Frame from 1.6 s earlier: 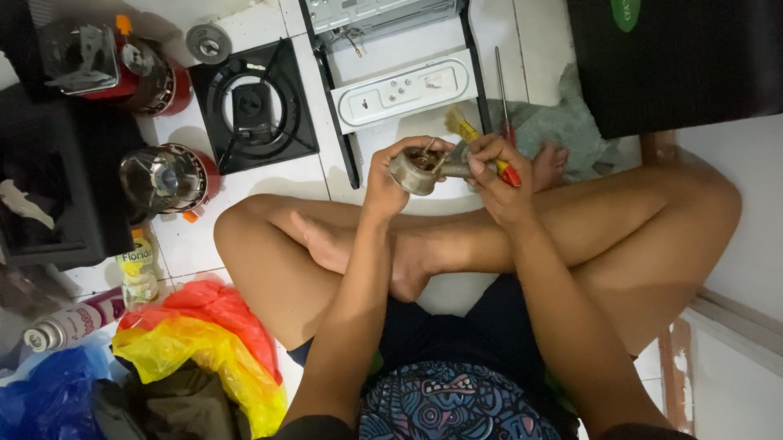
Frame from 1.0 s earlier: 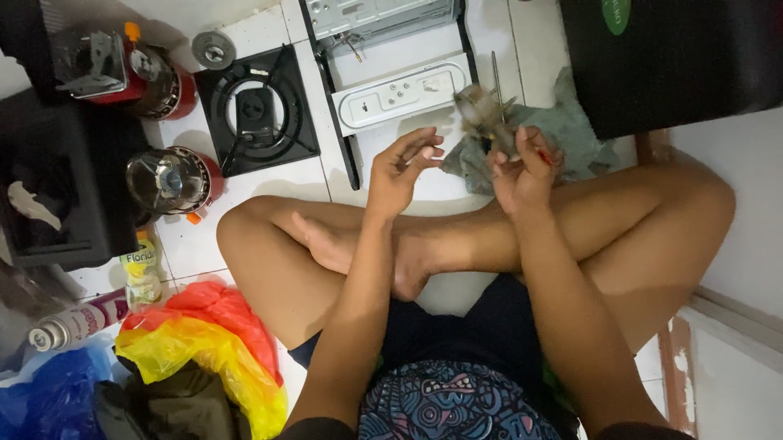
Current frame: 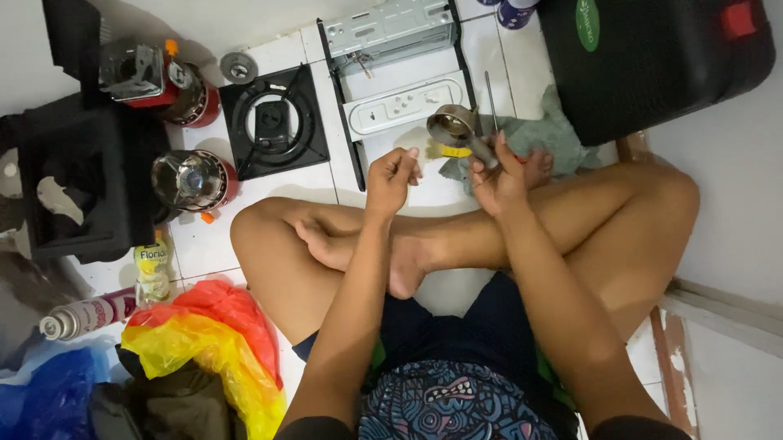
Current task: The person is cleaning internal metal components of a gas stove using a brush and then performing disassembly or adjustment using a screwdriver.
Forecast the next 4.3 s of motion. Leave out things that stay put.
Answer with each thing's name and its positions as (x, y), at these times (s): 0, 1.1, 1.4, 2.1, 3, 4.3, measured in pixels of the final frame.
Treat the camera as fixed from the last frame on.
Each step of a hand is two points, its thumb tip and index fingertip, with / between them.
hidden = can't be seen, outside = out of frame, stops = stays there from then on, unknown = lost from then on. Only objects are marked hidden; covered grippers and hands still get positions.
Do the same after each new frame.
metal burner head with tube: (460, 131) (395, 152) (403, 140) (421, 149) (423, 131) (414, 148)
yellow paintbrush with red tip: (472, 153) (436, 170) (461, 160) (455, 160) (471, 155) (470, 149)
left hand: (412, 149)/(417, 173) (418, 161)/(427, 162) (417, 162)/(417, 166) (415, 174)/(410, 179) (420, 154)/(416, 152) (390, 147)/(425, 177)
right hand: (500, 132)/(491, 143) (430, 163)/(419, 172) (509, 148)/(471, 144) (453, 159)/(454, 160) (474, 142)/(477, 143) (487, 150)/(488, 141)

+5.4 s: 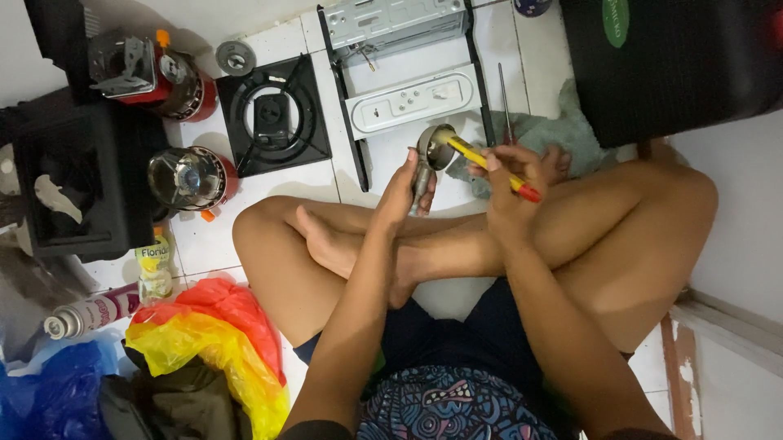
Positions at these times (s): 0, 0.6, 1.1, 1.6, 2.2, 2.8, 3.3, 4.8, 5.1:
metal burner head with tube: (431, 155) (418, 152) (435, 160) (427, 157) (420, 151) (430, 152) (429, 155) (429, 133) (434, 136)
yellow paintbrush with red tip: (486, 164) (472, 166) (503, 148) (487, 164) (476, 169) (484, 165) (493, 166) (499, 155) (513, 141)
left hand: (411, 149)/(434, 189) (395, 149)/(424, 184) (417, 151)/(435, 194) (407, 153)/(431, 191) (397, 151)/(430, 184) (408, 149)/(434, 189) (411, 152)/(432, 190) (428, 166)/(421, 148) (427, 167)/(424, 151)
right hand: (492, 156)/(498, 151) (476, 160)/(479, 158) (496, 149)/(506, 139) (488, 156)/(492, 159) (476, 162)/(468, 161) (487, 161)/(487, 159) (494, 141)/(486, 155) (517, 143)/(511, 138) (533, 135)/(514, 134)

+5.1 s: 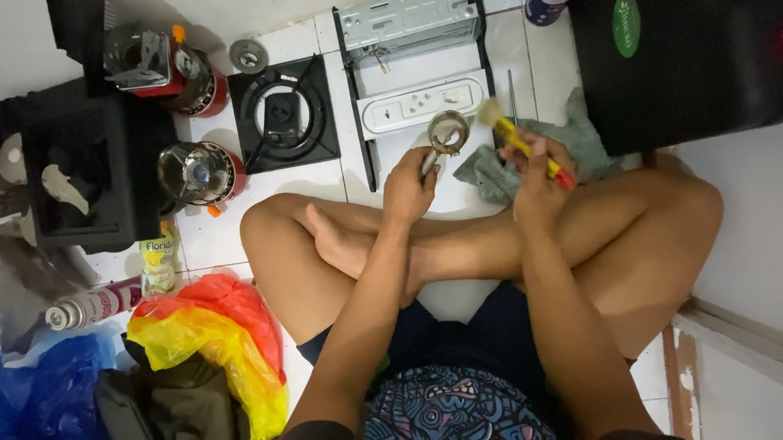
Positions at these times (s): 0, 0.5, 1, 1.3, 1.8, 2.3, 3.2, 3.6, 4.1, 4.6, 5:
metal burner head with tube: (444, 138) (437, 135) (435, 150) (437, 148) (443, 154) (434, 148) (432, 138) (438, 123) (433, 126) (396, 115) (429, 131)
yellow paintbrush with red tip: (524, 144) (513, 161) (518, 148) (508, 160) (501, 157) (491, 172) (505, 163) (503, 148) (507, 151) (495, 158) (502, 143)
left hand: (437, 168)/(434, 152) (430, 165)/(432, 165) (434, 172)/(427, 182) (435, 166)/(432, 182) (444, 176)/(443, 193) (432, 165)/(433, 186) (430, 160)/(424, 157) (428, 161)/(423, 134) (423, 163)/(412, 136) (397, 151)/(402, 137) (420, 165)/(415, 148)
right hand: (544, 139)/(525, 137) (549, 144)/(524, 140) (550, 145)/(523, 136) (547, 146)/(510, 143) (511, 151)/(506, 139) (495, 178)/(490, 160) (532, 144)/(513, 147) (537, 142)/(518, 135) (546, 144)/(521, 140) (534, 142)/(504, 146) (534, 150)/(509, 139)

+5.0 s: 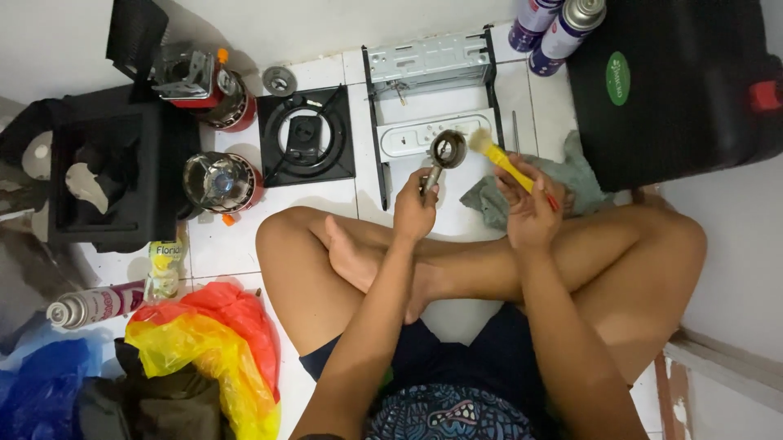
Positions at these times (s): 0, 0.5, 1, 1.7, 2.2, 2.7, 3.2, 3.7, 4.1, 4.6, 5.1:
metal burner head with tube: (444, 155) (451, 164) (447, 165) (364, 129) (306, 51) (312, 63) stops
yellow paintbrush with red tip: (511, 169) (503, 174) (495, 180) (496, 180) (483, 187) (478, 188) (477, 193) (493, 180) (569, 113) (561, 138) (561, 138)
red-handled screwdriver: (516, 137) (516, 137) (516, 137) (516, 137) (516, 137) (516, 137) (516, 137) (516, 137) (516, 137) (520, 157) (534, 152)
left hand: (433, 186)/(429, 171) (440, 192)/(436, 175) (439, 190)/(433, 173) (395, 146)/(384, 143) (332, 45)/(329, 54) (335, 58)/(334, 64) (316, 69)/(320, 82) (350, 74)/(349, 91) (362, 132)/(360, 127) (433, 161)/(438, 120) (414, 165)/(434, 130)
right hand: (540, 176)/(518, 166) (527, 177)/(517, 167) (525, 177)/(508, 165) (522, 172)/(515, 170) (504, 177)/(496, 179) (496, 177)/(486, 179) (498, 179)/(485, 181) (505, 181)/(495, 180) (558, 134)/(559, 118) (522, 183)/(529, 180) (532, 170)/(546, 168)

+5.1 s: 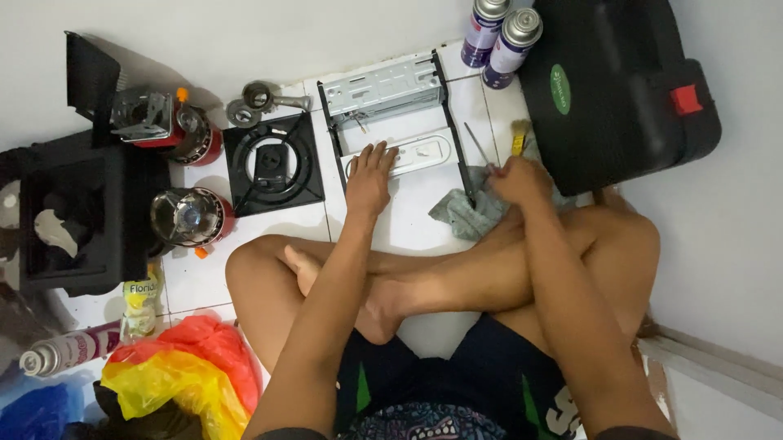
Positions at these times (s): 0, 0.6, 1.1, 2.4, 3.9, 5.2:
red-handled screwdriver: (489, 164) (510, 141) (500, 131) (488, 126) stops
left hand: (377, 185)/(394, 150) (373, 190)/(393, 159) (460, 190)/(459, 181) (462, 174)/(464, 180) (463, 172)/(463, 177) (464, 180)/(460, 180)
right hand: (490, 182)/(504, 178) (527, 128)/(528, 124) (511, 121)/(511, 115) (492, 124)/(495, 119) (486, 130)/(496, 117) (491, 125)/(474, 126)

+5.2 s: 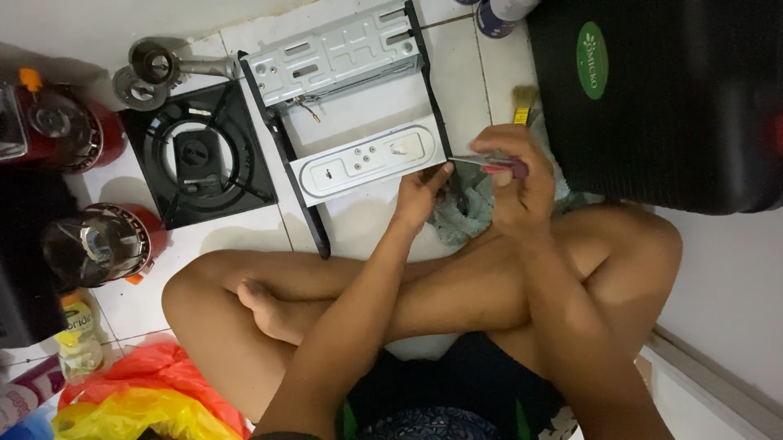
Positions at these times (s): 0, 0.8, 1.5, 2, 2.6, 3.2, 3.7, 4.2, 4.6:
red-handled screwdriver: (492, 164) (492, 151) (488, 152) (489, 158) (490, 157) (491, 156) (513, 141) (518, 135) (509, 148)
left hand: (451, 167)/(445, 161) (451, 168)/(450, 171) (451, 166)/(449, 168) (450, 165)/(450, 167) (452, 165)/(451, 166) (450, 166)/(446, 161) (450, 166)/(450, 169) (452, 165)/(449, 168) (435, 179)/(434, 165)
right hand: (502, 165)/(473, 147) (534, 149)/(497, 139) (520, 144)/(495, 143) (496, 159)/(508, 152) (515, 153)/(520, 140) (525, 148)/(523, 141) (569, 132)/(551, 111) (575, 118)/(544, 104) (568, 131)/(542, 106)

